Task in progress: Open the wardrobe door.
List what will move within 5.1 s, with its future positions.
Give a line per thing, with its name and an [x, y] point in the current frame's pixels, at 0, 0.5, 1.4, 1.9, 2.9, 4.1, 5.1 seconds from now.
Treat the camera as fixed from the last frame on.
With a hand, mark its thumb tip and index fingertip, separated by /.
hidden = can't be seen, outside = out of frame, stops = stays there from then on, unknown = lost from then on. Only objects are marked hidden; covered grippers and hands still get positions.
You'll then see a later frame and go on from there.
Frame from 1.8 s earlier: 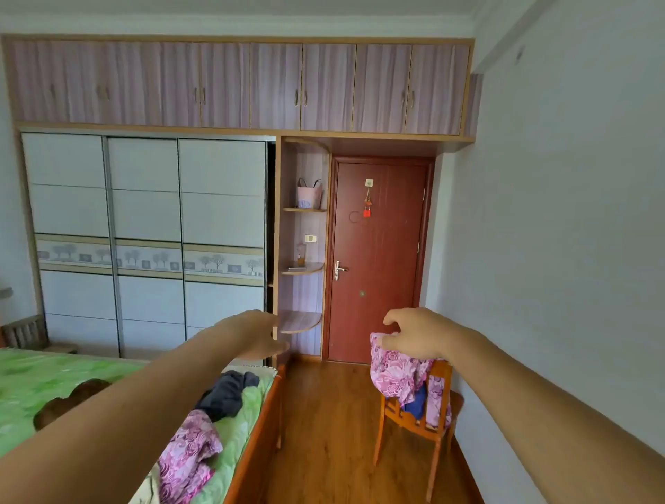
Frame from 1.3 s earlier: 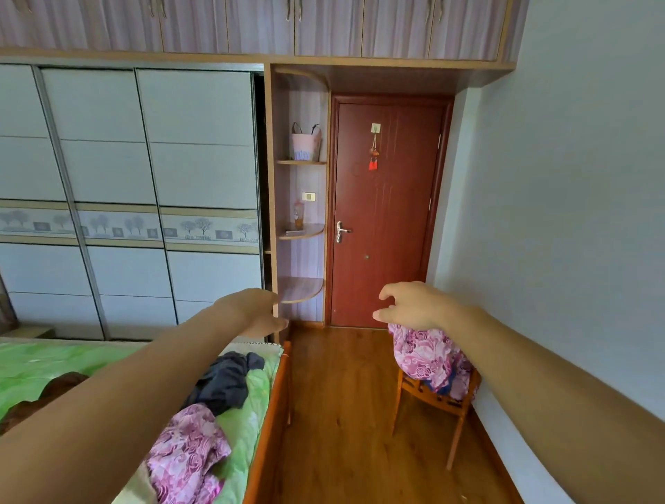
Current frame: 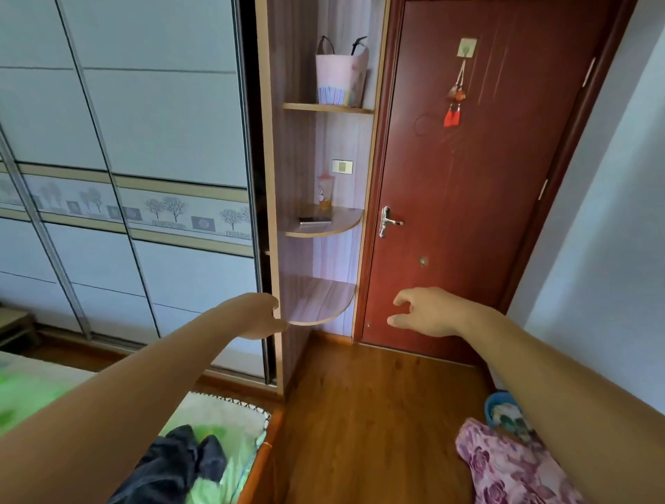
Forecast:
white sliding wardrobe door: [182, 182] [182, 182] [182, 182] [182, 182] [182, 182] [182, 182] [196, 173]
left hand: [286, 319]/[277, 299] [266, 251]/[257, 244] [207, 254]/[189, 258] [147, 255]/[125, 259] [89, 246]/[71, 250] [205, 249]/[208, 248] [236, 180]/[244, 172]
right hand: [387, 318]/[393, 301] [326, 246]/[331, 240] [245, 226]/[240, 225] [187, 232]/[181, 230] [127, 229]/[124, 229] [219, 247]/[229, 246] [253, 219]/[260, 214]

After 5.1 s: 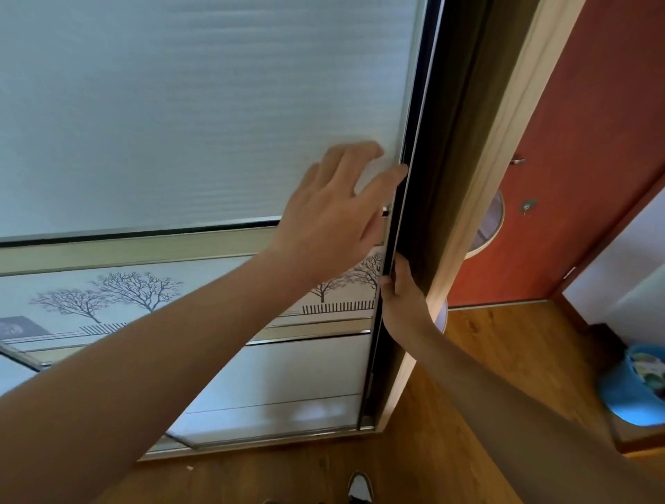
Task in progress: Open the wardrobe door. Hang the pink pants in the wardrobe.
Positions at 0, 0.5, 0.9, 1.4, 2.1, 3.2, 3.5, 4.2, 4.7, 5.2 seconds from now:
white sliding wardrobe door: [192, 197] [161, 171] [86, 192] outside outside outside outside outside hidden hidden
left hand: [371, 203]/[389, 167] [374, 116]/[389, 58] [287, 123]/[284, 87] [148, 135]/[132, 85] outside outside outside outside outside outside
right hand: [384, 275]/[386, 251] [355, 278]/[354, 258] [298, 283]/[298, 271] [210, 292]/[216, 273] [99, 297]/[119, 284] outside/[13, 301] [4, 315]/[24, 314] outside outside unknown

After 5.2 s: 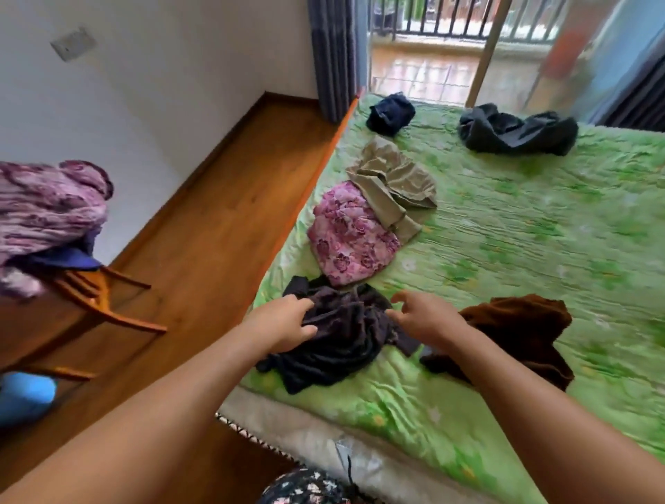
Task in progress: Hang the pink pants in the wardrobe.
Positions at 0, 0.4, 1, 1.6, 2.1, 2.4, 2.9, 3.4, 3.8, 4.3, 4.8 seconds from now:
pink rose-patterned pants: [351, 237] [351, 237] [351, 237] [351, 237] [351, 237] [351, 237] [351, 237] [351, 237] [351, 237] [353, 234] [356, 192]
left hand: [318, 325]/[312, 301] [258, 315]/[257, 293] [65, 279]/[70, 260] outside outside [47, 168]/[56, 157] [199, 132]/[212, 126] [270, 142]/[283, 144] [295, 183]/[308, 188] [327, 222]/[325, 217] [356, 149]/[354, 153]
right hand: [384, 311]/[392, 307] [317, 295]/[324, 289] [119, 254]/[136, 240] outside/[15, 225] outside/[20, 193] [67, 164]/[85, 159] [220, 142]/[235, 145] [286, 179]/[294, 189] [299, 212]/[310, 222] [319, 239]/[336, 237] [329, 198]/[354, 197]

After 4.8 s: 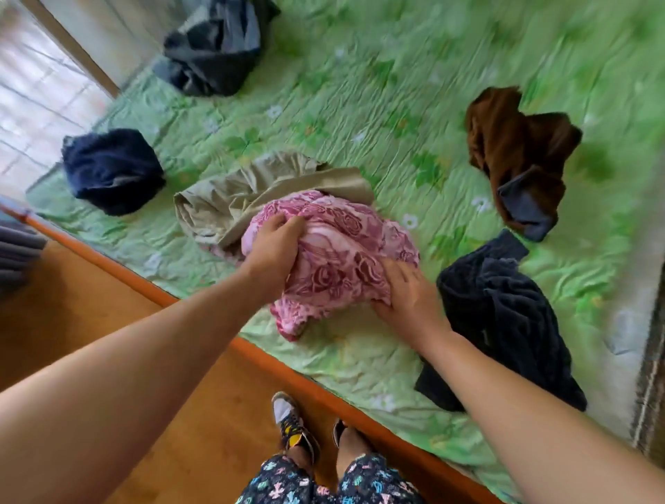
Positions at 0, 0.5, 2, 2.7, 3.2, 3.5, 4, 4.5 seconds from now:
pink rose-patterned pants: [332, 255] [335, 181] [283, 190] [248, 66] [259, 45] [289, 24] outside hidden
left hand: [302, 225]/[307, 230] outside [317, 119]/outside unknown
right hand: [371, 301]/[381, 256] outside outside [277, 102]/[382, 46] outside unknown

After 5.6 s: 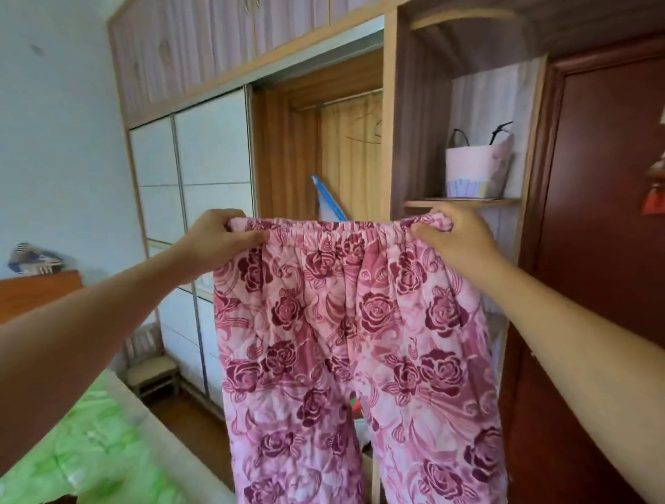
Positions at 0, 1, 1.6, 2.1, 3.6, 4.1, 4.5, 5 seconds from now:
pink rose-patterned pants: [355, 353] [356, 298] [333, 303] [313, 288] [321, 201] [322, 236] [326, 263] [323, 248]
left hand: [268, 236]/[255, 242] [340, 255]/[334, 263] [310, 253]/[306, 267] [296, 244]/[297, 263] [313, 156]/[309, 165] [319, 217]/[320, 219] [321, 255]/[327, 249] [326, 216]/[329, 214]
right hand: [413, 226]/[423, 228] [359, 251]/[367, 256] [332, 262]/[330, 268] [314, 251]/[314, 257] [354, 163]/[356, 170] [346, 219]/[349, 221] [337, 255]/[342, 251] [342, 213]/[349, 209]

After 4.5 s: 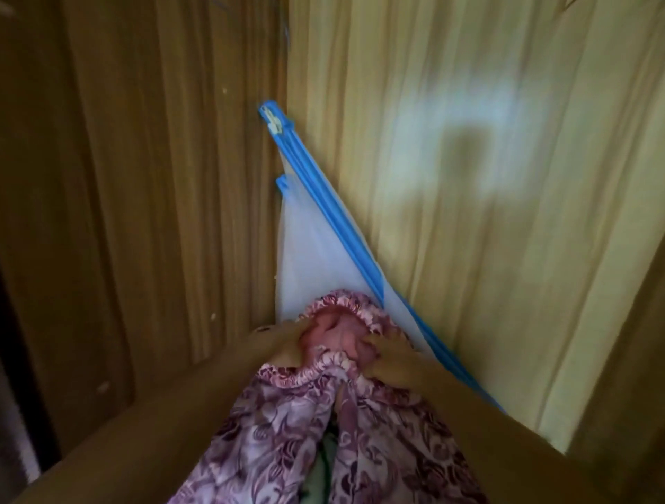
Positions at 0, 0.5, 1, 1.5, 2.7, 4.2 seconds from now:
pink rose-patterned pants: [332, 416] [330, 375] hidden hidden [322, 406] [360, 381]
orange wire hanger: outside outside outside outside [303, 223] [359, 225]
left hand: [299, 358]/[310, 329] [331, 251]/[338, 238] outside outside [321, 174]/[308, 187] [323, 325]/[327, 294]
right hand: [360, 372]/[359, 341] [403, 248]/[407, 227] outside unknown

